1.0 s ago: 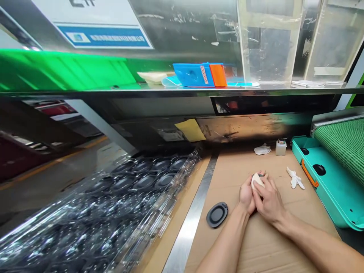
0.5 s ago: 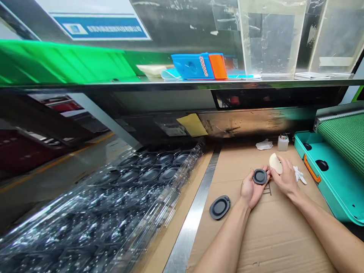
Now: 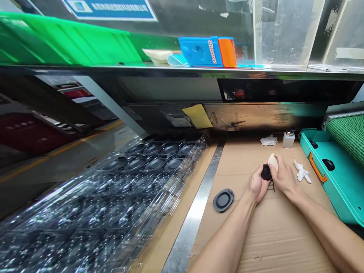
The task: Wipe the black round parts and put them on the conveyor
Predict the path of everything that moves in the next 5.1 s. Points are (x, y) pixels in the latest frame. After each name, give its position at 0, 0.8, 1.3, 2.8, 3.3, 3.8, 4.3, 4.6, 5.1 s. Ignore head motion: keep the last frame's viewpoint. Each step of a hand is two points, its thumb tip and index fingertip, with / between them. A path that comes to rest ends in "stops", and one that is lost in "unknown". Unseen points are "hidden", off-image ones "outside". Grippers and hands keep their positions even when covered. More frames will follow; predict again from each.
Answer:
black round part: (266, 172) (265, 169) (256, 169) (269, 182) (272, 185) (268, 181) (270, 181) (273, 186) (274, 188)
cream half-round sponge: (273, 162) (265, 178) (276, 167) stops
left hand: (262, 165)/(270, 162) (260, 165)/(268, 162) (250, 165)/(255, 158) (267, 167)/(276, 183) (270, 168)/(277, 188) (265, 170)/(277, 181) (266, 170)/(278, 184) (270, 168)/(278, 189) (271, 170)/(279, 190)
right hand: (270, 171)/(270, 161) (265, 178)/(264, 168) (281, 166)/(280, 163) (273, 175)/(272, 175) (277, 177)/(279, 183) (279, 174)/(277, 174) (274, 175)/(271, 179) (276, 178)/(274, 182) (277, 179)/(277, 184)

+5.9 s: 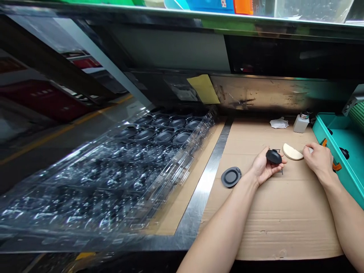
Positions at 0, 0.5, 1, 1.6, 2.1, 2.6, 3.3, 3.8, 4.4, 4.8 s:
black round part: (274, 157) (272, 151) (267, 147) (236, 178) hidden hidden (230, 179) stops
black round part: hidden hidden hidden hidden outside outside (274, 160) (269, 155) (273, 152) (279, 152)
cream half-round sponge: (292, 152) (291, 151) (290, 152) (296, 155) hidden hidden (285, 151) (276, 154) (285, 157) (280, 159)
left hand: (270, 146)/(282, 154) (283, 157)/(269, 138) (266, 144)/(268, 148) (231, 165)/(229, 171) outside outside (274, 146)/(283, 147) (269, 144)/(277, 145) (271, 141)/(275, 142) (274, 143)/(283, 145)
right hand: (306, 149)/(304, 148) (296, 150)/(295, 148) (287, 158)/(286, 153) stops

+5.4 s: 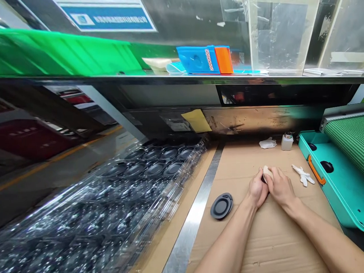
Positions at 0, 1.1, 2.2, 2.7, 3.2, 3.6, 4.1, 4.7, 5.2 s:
black round part: (264, 178) (257, 170) (266, 176) (268, 176) (264, 173) (267, 177) (270, 180) stops
cream half-round sponge: (267, 173) (275, 168) stops
small thin white tool: hidden hidden (290, 155) (291, 134) (284, 133) (276, 171) (278, 174) (277, 174) (274, 172)
left hand: (262, 167)/(270, 166) (251, 167)/(257, 163) (258, 163)/(271, 169) (261, 163)/(273, 169) (257, 164)/(268, 163) (262, 165)/(272, 174) (265, 165)/(275, 185) (265, 165)/(276, 183) (264, 166)/(276, 182)
right hand: (269, 170)/(270, 168) (296, 168)/(297, 167) (288, 153)/(286, 152) (292, 132)/(290, 132) (284, 134)/(284, 134) (269, 170)/(270, 171) (274, 173)/(275, 177) (273, 172)/(272, 174) (271, 171)/(270, 172)

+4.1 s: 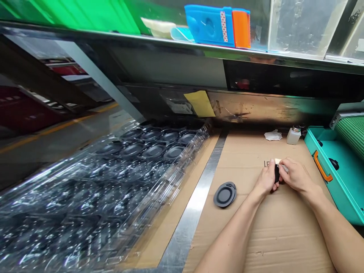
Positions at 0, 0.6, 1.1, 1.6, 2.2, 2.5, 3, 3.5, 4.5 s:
black round part: (277, 174) (277, 174) (276, 173) (266, 168) (265, 165) (268, 168) (276, 174) (278, 175) (268, 163)
small thin white tool: (284, 168) (283, 168) (281, 166) (287, 164) (291, 160) (285, 164) (282, 170) (282, 169) (302, 159)
left hand: (273, 158)/(281, 179) (272, 158)/(282, 177) (272, 159)/(281, 176) (261, 159)/(274, 163) (258, 157)/(272, 161) (261, 157)/(276, 163) (271, 158)/(281, 177) (275, 160)/(280, 179) (277, 163)/(263, 149)
right hand: (281, 167)/(281, 171) (279, 165)/(278, 168) (278, 164)/(276, 166) (284, 162)/(282, 162) (286, 157)/(286, 157) (280, 162)/(277, 161) (278, 166)/(275, 169) (279, 167)/(276, 170) (300, 156)/(298, 156)

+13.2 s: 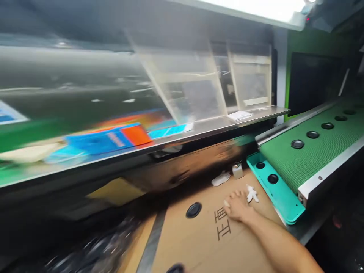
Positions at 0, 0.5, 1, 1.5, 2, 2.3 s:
black round part: (297, 143) (297, 143) (252, 176) (209, 214) (213, 218) (212, 215)
cream half-round sponge: (227, 204) (228, 202) (229, 199) (230, 197) (214, 209) (212, 210)

